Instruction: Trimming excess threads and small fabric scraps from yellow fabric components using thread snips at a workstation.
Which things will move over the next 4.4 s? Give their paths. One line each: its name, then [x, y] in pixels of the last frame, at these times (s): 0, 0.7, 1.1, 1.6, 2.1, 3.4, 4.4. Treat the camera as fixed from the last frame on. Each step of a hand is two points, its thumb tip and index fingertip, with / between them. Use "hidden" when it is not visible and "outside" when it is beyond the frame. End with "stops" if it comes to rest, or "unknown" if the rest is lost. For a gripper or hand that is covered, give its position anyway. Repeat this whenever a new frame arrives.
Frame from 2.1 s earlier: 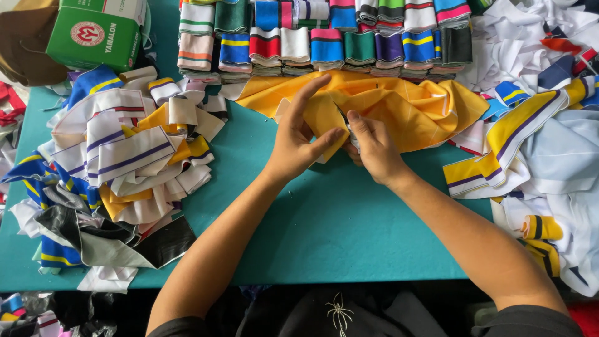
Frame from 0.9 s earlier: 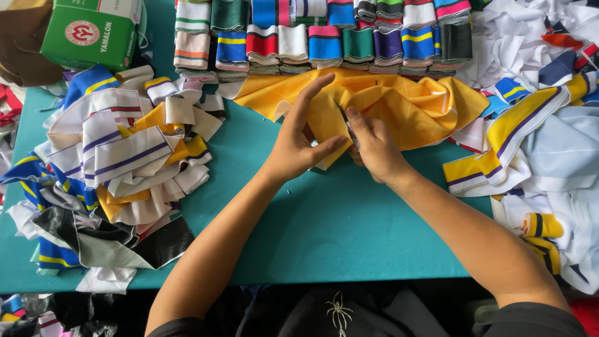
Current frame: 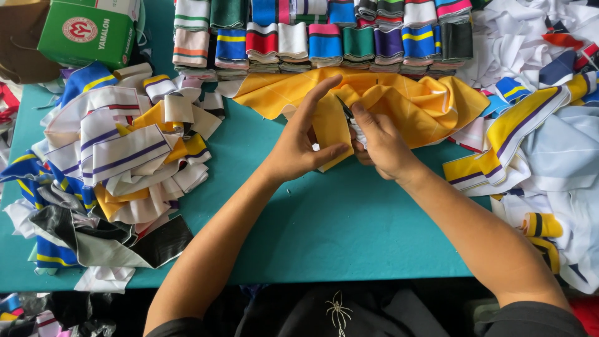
yellow fabric piece: [374, 101] [374, 101] [371, 101] [337, 101] [337, 106] [338, 94] [338, 94]
thread snips wrapped in white cloth: [357, 129] [356, 132] [357, 131] [419, 98] [417, 83] [340, 122] [343, 134]
left hand: [348, 149]/[334, 71] [348, 150]/[335, 74] [343, 145]/[329, 71] [254, 75]/[245, 45] [302, 101]/[310, 81] [330, 112]/[333, 116] [334, 121]/[327, 132]
right hand: [357, 102]/[349, 139] [353, 103]/[349, 138] [352, 105]/[353, 141] [413, 102]/[425, 105] [401, 87]/[417, 68] [346, 128]/[344, 127] [344, 115]/[343, 127]

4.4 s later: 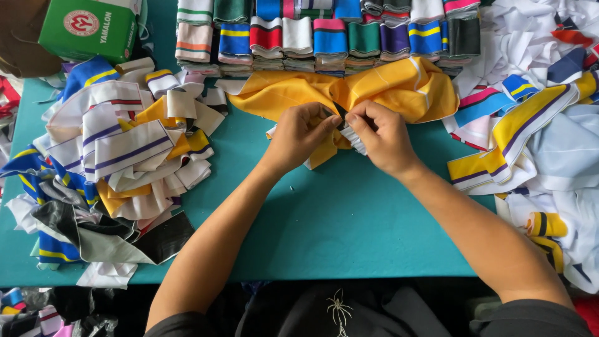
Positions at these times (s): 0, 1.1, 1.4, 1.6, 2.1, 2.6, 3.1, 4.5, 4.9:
yellow fabric piece: [354, 92] [354, 92] [354, 92] [354, 92] [346, 103] [345, 91] [345, 91] [369, 91] [373, 91]
thread snips wrapped in white cloth: [349, 132] [355, 119] [350, 118] [356, 109] [410, 78] [332, 114] [353, 111] [357, 128] [360, 124]
left hand: [340, 119]/[333, 130] [354, 130]/[351, 134] [341, 119]/[332, 129] [332, 115]/[326, 123] [324, 105]/[327, 104] [339, 120]/[324, 122] [335, 108]/[343, 111] [329, 99]/[340, 67] [352, 113]/[345, 67]
right hand: [350, 113]/[349, 125] [355, 110]/[355, 119] [357, 105]/[360, 122] [381, 88]/[379, 110] [423, 70]/[418, 80] [343, 129]/[342, 113] [352, 124]/[354, 109] [363, 113]/[344, 136] [367, 117]/[345, 135]

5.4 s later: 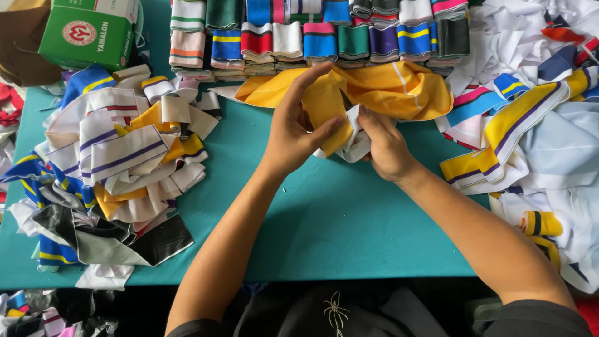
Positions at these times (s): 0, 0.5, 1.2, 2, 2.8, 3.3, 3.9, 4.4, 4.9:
yellow fabric piece: [354, 90] [354, 90] [351, 86] [341, 87] [342, 86] [345, 86] stops
thread snips wrapped in white cloth: [355, 122] [357, 120] [338, 110] [341, 116] [339, 115] [342, 114] [341, 113] [346, 112] [346, 112]
left hand: [342, 119]/[325, 62] [338, 111]/[327, 70] [314, 85]/[314, 64] [329, 102]/[312, 62] [328, 104]/[308, 56] [329, 109]/[318, 63] [330, 109]/[317, 62] [336, 118]/[321, 59] [335, 117]/[323, 62]
right hand: [362, 104]/[358, 139] [360, 99]/[355, 130] [346, 95]/[334, 117] [348, 99]/[338, 127] [348, 101]/[337, 125] [349, 101]/[338, 123] [349, 102]/[339, 121] [356, 102]/[340, 121] [355, 100]/[345, 119]

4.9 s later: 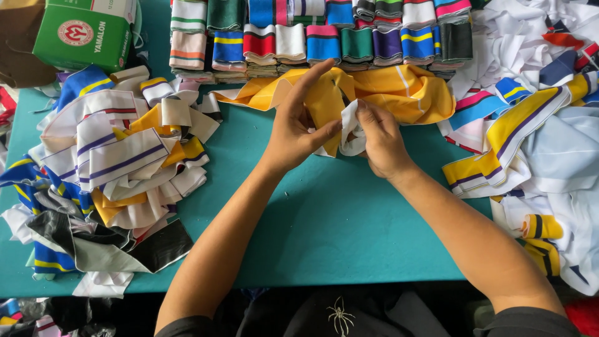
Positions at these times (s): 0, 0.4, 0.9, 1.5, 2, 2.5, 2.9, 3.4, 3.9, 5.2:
yellow fabric piece: [358, 88] [357, 89] [359, 89] [358, 88] [334, 105] [362, 120] [359, 114] [365, 104] stops
thread snips wrapped in white cloth: [351, 115] [353, 116] [356, 115] [353, 114] [380, 107] [472, 87] [463, 89] [343, 127] [347, 130] [348, 127]
left hand: [341, 121]/[330, 65] [341, 128]/[334, 66] [345, 131]/[340, 68] [345, 129]/[336, 70] [280, 76]/[288, 67] [270, 101]/[291, 91] [298, 102]/[316, 95] [296, 92]/[315, 75] [312, 101]/[313, 72] [332, 118]/[320, 73]
right hand: [360, 103]/[349, 122] [361, 101]/[353, 123] [365, 98]/[346, 109] [362, 99]/[350, 114] [372, 111]/[374, 101] [439, 97]/[440, 82] [441, 112]/[448, 75] [329, 122]/[327, 130] [347, 116]/[337, 141] [346, 111]/[351, 143]

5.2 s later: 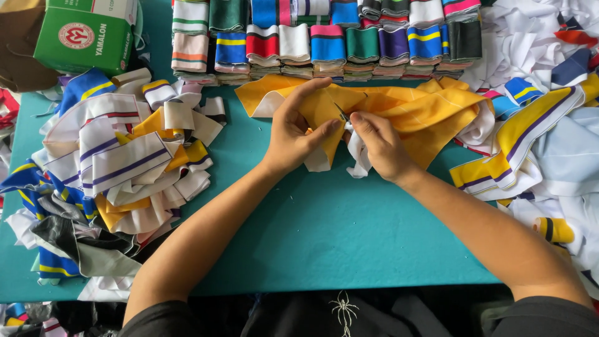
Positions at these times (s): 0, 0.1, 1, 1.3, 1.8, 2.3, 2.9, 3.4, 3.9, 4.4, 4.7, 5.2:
left hand: [337, 121]/[325, 75] [337, 120]/[324, 74] [343, 128]/[331, 75] [345, 131]/[333, 76] [345, 132]/[334, 76] [324, 105]/[317, 69] [326, 111]/[296, 58] [336, 124]/[308, 65] [337, 126]/[309, 65] [344, 132]/[316, 68] [345, 130]/[317, 66] [353, 141]/[333, 74]
right hand: [351, 114]/[357, 146] [353, 115]/[359, 144] [356, 111]/[350, 135] [358, 110]/[355, 138] [355, 110]/[360, 141] [351, 111]/[355, 143] [353, 112]/[358, 148] [355, 113]/[360, 144] [353, 116]/[358, 145] [354, 111]/[360, 142] [356, 114]/[362, 142] [358, 109]/[367, 140]

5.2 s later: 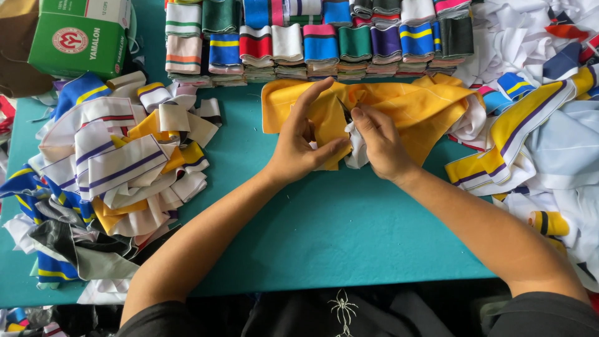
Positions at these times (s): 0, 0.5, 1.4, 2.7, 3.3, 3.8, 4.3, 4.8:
yellow fabric piece: [376, 103] [375, 103] [356, 109] [392, 97] [389, 108] [393, 112] stops
thread snips wrapped in white cloth: [353, 129] [352, 129] [392, 103] [500, 67] [344, 125] [349, 128] stops
left hand: [348, 140]/[326, 74] [347, 140]/[327, 75] [283, 83]/[280, 54] [308, 107]/[318, 84] [310, 109]/[301, 72] [328, 124]/[315, 76] [329, 124]/[310, 70] [327, 123]/[304, 67]
right hand: [353, 108]/[362, 139] [350, 108]/[359, 139] [405, 111]/[392, 95] [488, 80]/[494, 50] [351, 122]/[343, 139] [347, 120]/[339, 142] [344, 116]/[343, 149] [348, 115]/[353, 153]

